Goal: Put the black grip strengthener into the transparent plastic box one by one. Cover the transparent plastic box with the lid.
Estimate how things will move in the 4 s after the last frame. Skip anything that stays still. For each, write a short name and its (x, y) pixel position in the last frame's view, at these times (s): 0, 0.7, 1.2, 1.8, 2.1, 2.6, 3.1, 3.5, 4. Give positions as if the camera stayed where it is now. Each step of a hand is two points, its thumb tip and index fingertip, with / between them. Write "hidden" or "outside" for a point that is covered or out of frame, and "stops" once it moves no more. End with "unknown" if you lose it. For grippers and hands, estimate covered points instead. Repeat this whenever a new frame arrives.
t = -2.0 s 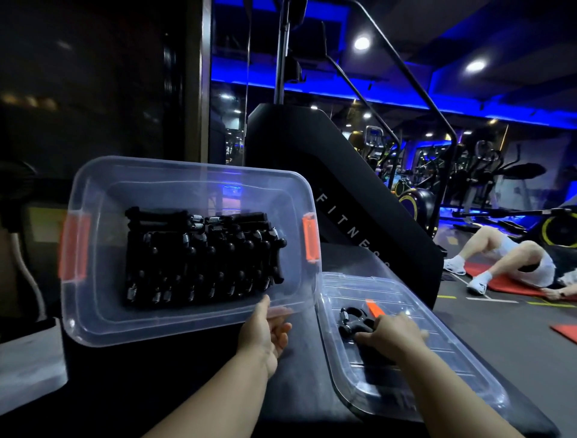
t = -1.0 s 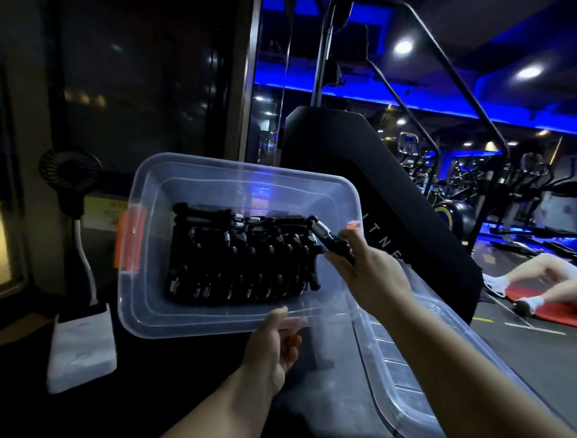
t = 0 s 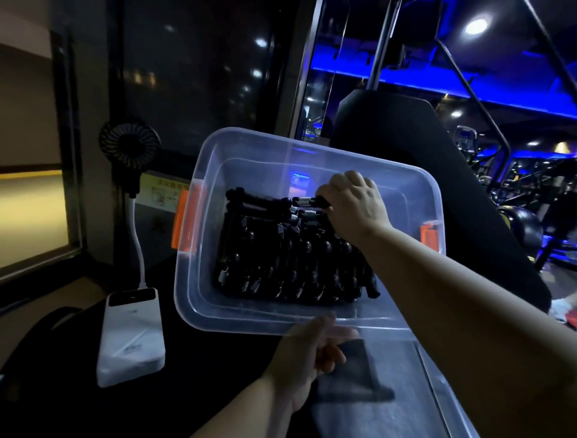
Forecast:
transparent plastic box with orange latches: (307, 237) (304, 230) (304, 232) (309, 236) (314, 240) (355, 252) (372, 255) (380, 255) (364, 246)
black grip strengthener: (317, 202) (319, 201) (324, 201) (331, 203) (335, 203) (372, 216) (384, 220) (387, 224) (375, 220)
left hand: (332, 316)/(353, 335) (335, 311)/(349, 331) (330, 309)/(332, 324) (330, 312)/(351, 330) (333, 318)/(354, 337) (357, 326)/(375, 348) (368, 316)/(389, 351) (373, 300)/(384, 362) (317, 215)/(299, 214)
right hand: (329, 211)/(326, 201) (305, 215)/(313, 192) (356, 225)/(359, 204) (428, 248)/(431, 264) (432, 256)/(432, 274) (478, 269)/(477, 291) (509, 265)/(494, 290) (506, 260)/(492, 284) (502, 256)/(487, 277)

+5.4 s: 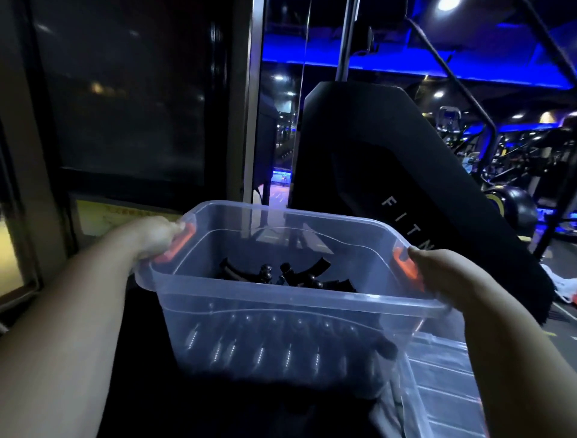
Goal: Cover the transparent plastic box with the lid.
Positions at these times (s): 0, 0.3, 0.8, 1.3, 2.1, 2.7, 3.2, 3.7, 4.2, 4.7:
transparent plastic box with orange latches: (290, 291) (296, 285) (294, 272) (292, 264) (276, 270) stops
transparent lid with orange handle: (446, 388) (446, 388) (446, 388) (446, 388) (446, 388) outside outside outside (434, 210) (313, 195)
left hand: (180, 221)/(176, 245) (189, 223)/(180, 248) (189, 210)/(178, 242) (182, 227)/(163, 239) (559, 270)/(466, 265) (475, 412)/(411, 384) (498, 408)/(415, 406) (525, 271)/(498, 275) (372, 178)/(362, 175) (271, 193)/(265, 192)
right hand: (404, 248)/(407, 274) (402, 245)/(411, 281) (400, 236)/(406, 276) (411, 241)/(406, 267) (574, 357)/(539, 329) outside outside outside (537, 242)/outside (424, 217)/(443, 234)

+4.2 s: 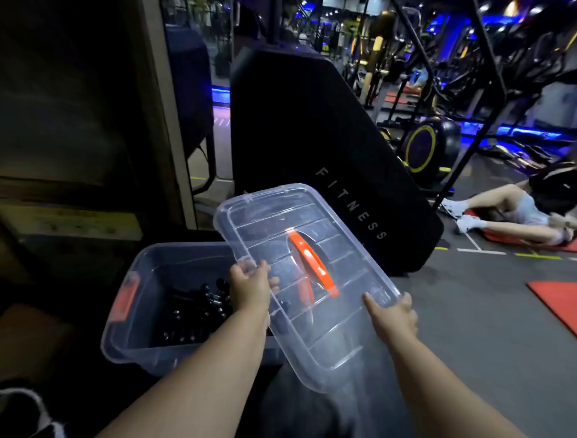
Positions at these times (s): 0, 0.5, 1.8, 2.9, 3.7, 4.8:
transparent plastic box with orange latches: (194, 305) (194, 305) (219, 306) (222, 306) (221, 305) (278, 275)
transparent lid with orange handle: (307, 275) (225, 267) (220, 291) (221, 291) (221, 291) (278, 263)
left hand: (261, 262)/(254, 263) (187, 282)/(181, 285) (121, 293)/(110, 310) (125, 292)/(115, 301) (130, 291)/(113, 298) (204, 254)/(194, 260)
right hand: (365, 292)/(405, 295) (301, 278)/(314, 286) (294, 281)/(299, 283) (296, 279)/(312, 273) (296, 279)/(302, 284) (345, 259)/(352, 264)

